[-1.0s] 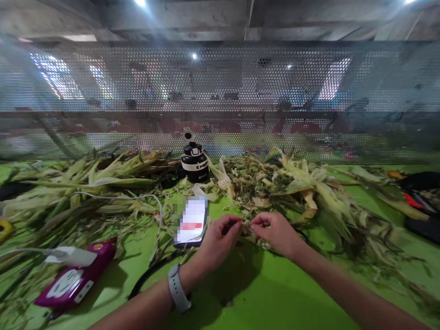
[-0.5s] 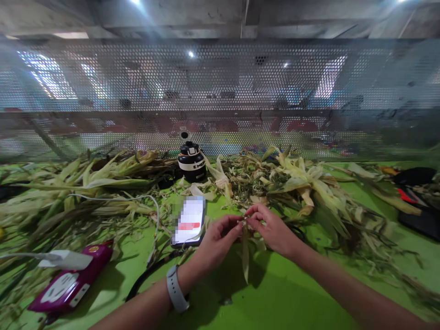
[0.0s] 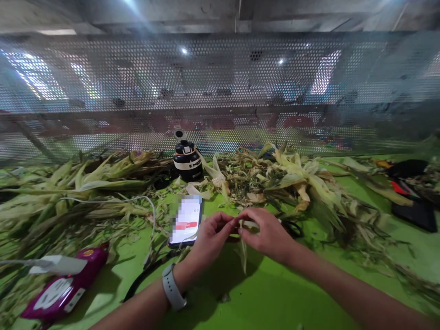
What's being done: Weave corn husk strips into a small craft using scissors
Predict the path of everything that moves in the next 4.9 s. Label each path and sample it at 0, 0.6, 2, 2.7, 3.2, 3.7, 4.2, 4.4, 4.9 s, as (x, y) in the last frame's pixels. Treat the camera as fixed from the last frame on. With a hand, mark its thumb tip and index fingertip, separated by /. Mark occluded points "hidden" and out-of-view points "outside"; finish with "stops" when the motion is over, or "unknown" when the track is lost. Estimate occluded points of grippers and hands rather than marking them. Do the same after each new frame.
pale woven corn husk strips: (239, 225) (246, 214) (246, 237) (237, 218) (234, 218) (235, 223) (240, 220) (241, 218) (240, 216)
left hand: (239, 221)/(235, 226) (223, 204)/(218, 208) (248, 242)/(250, 243) (237, 223)/(238, 215) (234, 215)/(231, 214) (236, 217)/(234, 220) (236, 218)/(238, 215) (241, 223)/(244, 216) (238, 223)/(241, 221)
right hand: (241, 229)/(239, 221) (252, 215)/(252, 215) (247, 229)/(248, 232) (242, 228)/(247, 227) (246, 240)/(255, 245) (239, 229)/(244, 235) (245, 222)/(250, 231) (240, 223)/(244, 225) (242, 218)/(243, 224)

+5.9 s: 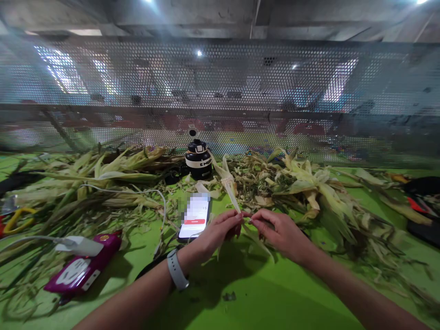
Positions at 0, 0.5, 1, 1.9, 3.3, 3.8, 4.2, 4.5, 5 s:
pale woven corn husk strips: (243, 220) (245, 225) (253, 240) (248, 235) (238, 215) (241, 221) (242, 223) (244, 221) (250, 232)
left hand: (245, 217)/(249, 221) (247, 221)/(245, 230) (264, 247)/(261, 259) (255, 236)/(254, 247) (239, 213)/(240, 212) (246, 220)/(245, 221) (247, 220)/(247, 222) (245, 220)/(245, 227) (257, 232)/(251, 242)
right hand: (252, 222)/(250, 227) (257, 219)/(258, 228) (249, 218)/(250, 225) (251, 229)/(260, 234) (239, 239)/(247, 248) (238, 257)/(245, 261) (236, 259)/(240, 265) (259, 210)/(260, 217) (251, 218)/(256, 228)

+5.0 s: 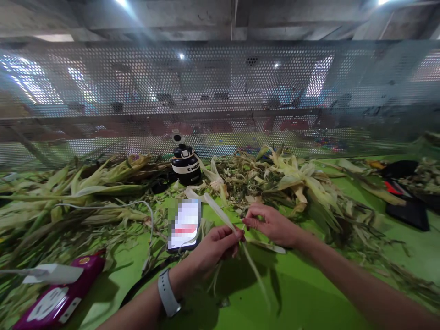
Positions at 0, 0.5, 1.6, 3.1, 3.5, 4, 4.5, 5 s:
pale woven corn husk strips: (240, 234) (231, 218) (228, 213) (234, 223) (233, 220) (234, 228) (237, 227) (238, 224)
left hand: (246, 233)/(242, 244) (231, 216)/(233, 220) (230, 217)/(231, 211) (232, 226)/(235, 218) (235, 222)/(234, 218) (238, 232)/(239, 233) (237, 230)/(239, 223) (238, 227)/(237, 222)
right hand: (240, 219)/(247, 228) (247, 209)/(251, 221) (236, 222)/(241, 232) (238, 220)/(243, 229) (241, 223)/(239, 223) (238, 231)/(237, 232) (238, 224)/(238, 226) (236, 223)/(236, 223)

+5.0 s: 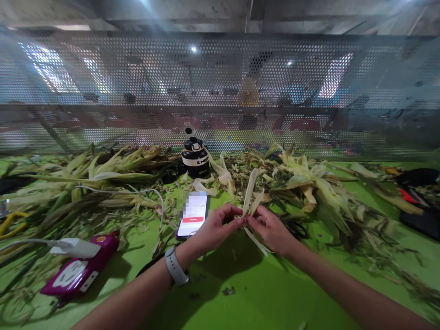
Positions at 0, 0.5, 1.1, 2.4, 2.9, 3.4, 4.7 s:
left hand: (247, 221)/(245, 217) (241, 215)/(239, 212) (248, 222)/(249, 221) (242, 218)/(236, 212) (245, 219)/(236, 215) (249, 221)/(237, 215) (241, 234)/(248, 211)
right hand: (244, 217)/(243, 217) (245, 217)/(244, 222) (250, 214)/(251, 218) (257, 218)/(256, 221) (252, 221)/(256, 227) (251, 219)/(256, 228) (249, 223)/(251, 226)

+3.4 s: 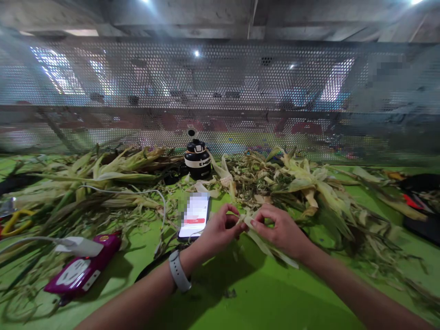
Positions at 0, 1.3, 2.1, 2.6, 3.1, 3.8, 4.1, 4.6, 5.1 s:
pale woven corn husk strips: (247, 222) (248, 223) (253, 236) (260, 258) (265, 259) (250, 229) (251, 232) (241, 215) (238, 213)
left hand: (251, 224)/(238, 217) (242, 236)/(250, 213) (251, 244)/(250, 247) (264, 269)/(262, 271) (266, 264)/(263, 263) (253, 226)/(249, 238) (257, 230)/(257, 245) (245, 215)/(243, 220) (243, 212)/(237, 223)
right hand: (253, 221)/(258, 231) (250, 225)/(252, 229) (251, 226)/(258, 234) (251, 221)/(253, 226) (256, 205)/(258, 212) (250, 215)/(251, 220) (253, 209)/(254, 214) (249, 215)/(258, 232) (255, 214)/(262, 228)

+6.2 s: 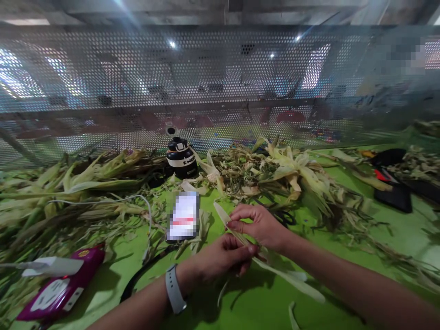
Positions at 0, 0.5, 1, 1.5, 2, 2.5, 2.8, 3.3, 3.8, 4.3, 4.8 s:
pale woven corn husk strips: (250, 248) (235, 225) (235, 222) (228, 203) (231, 207) (232, 207) (236, 217) (234, 219) (235, 220) (234, 215) (238, 218)
left hand: (261, 247)/(249, 272) (236, 212)/(235, 229) (235, 212)/(237, 231) (231, 209)/(235, 205) (233, 212)/(234, 203) (229, 208)/(232, 207) (233, 216)/(236, 214) (231, 219)/(229, 217) (232, 218)/(230, 216) (231, 212)/(230, 214) (238, 217)/(238, 220)
right hand: (226, 225)/(228, 230) (239, 219)/(248, 230) (243, 209)/(245, 216) (237, 221)/(237, 224) (230, 233)/(233, 234) (240, 203)/(244, 222) (235, 204)/(238, 219) (231, 211)/(236, 221) (234, 208)/(238, 221) (237, 203)/(243, 213) (235, 208)/(242, 219)

